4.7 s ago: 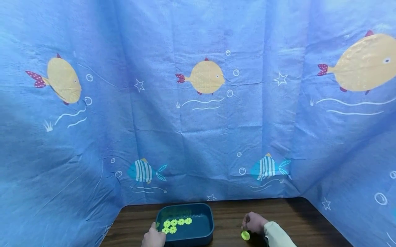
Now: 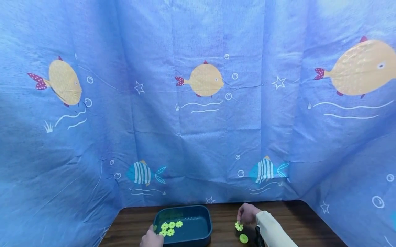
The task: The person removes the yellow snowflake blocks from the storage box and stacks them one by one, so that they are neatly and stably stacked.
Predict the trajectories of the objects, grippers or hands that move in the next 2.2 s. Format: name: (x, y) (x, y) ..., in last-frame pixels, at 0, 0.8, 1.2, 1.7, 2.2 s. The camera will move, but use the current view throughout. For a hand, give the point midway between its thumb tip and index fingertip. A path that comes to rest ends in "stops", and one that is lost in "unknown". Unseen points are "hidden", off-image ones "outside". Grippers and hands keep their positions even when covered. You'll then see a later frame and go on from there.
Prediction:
yellow snowflake block: (239, 226) (244, 237) stops
right hand: (243, 225) (247, 236) stops

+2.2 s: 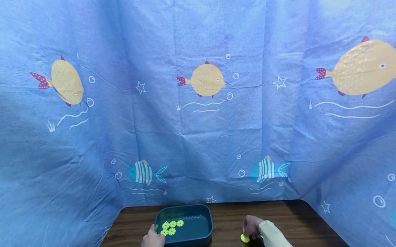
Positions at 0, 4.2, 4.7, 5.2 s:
yellow snowflake block: (180, 223) (194, 219) (224, 207) (243, 229)
right hand: (247, 237) (195, 221) (225, 208) (248, 229)

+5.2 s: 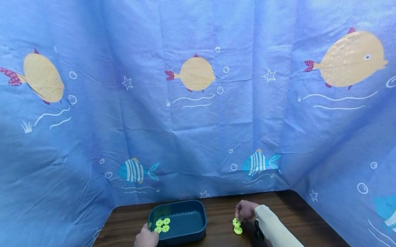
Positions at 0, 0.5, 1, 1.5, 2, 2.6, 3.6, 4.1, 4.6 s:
right hand: (240, 222) (243, 229) (240, 229) (238, 231) (239, 231) (228, 211) unknown

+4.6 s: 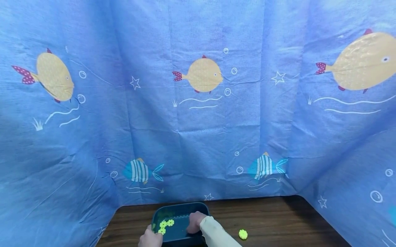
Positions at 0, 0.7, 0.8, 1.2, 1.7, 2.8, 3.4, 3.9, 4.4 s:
yellow snowflake block: hidden hidden hidden hidden (194, 223) (241, 216) (245, 228) (244, 228) (244, 231)
right hand: (190, 233) (194, 230) (194, 230) (194, 232) (195, 224) (244, 217) (250, 229) (249, 230) (248, 233)

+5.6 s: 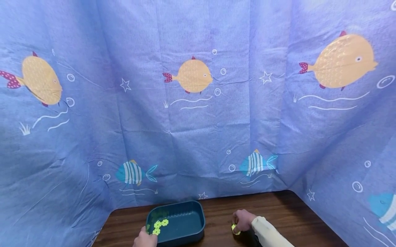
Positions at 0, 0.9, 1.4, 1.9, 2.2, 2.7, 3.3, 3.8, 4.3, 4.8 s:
yellow snowflake block: (165, 222) (165, 222) (165, 222) (168, 222) (179, 223) (183, 225) (187, 228) (186, 229) (185, 229) (201, 208)
right hand: (236, 231) (214, 211) (176, 222) (166, 230) (180, 232) (190, 230) (190, 228) (189, 230) (188, 228) (200, 210)

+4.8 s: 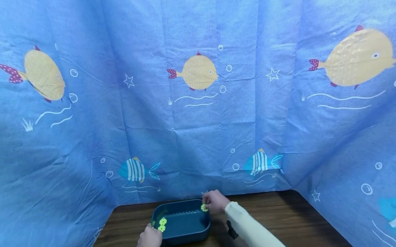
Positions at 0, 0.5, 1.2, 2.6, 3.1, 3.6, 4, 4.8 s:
yellow snowflake block: (204, 207) (237, 209) (239, 226) stops
right hand: (204, 209) (239, 209) (241, 225) (242, 228) (236, 223) (213, 205) (182, 215) (163, 233)

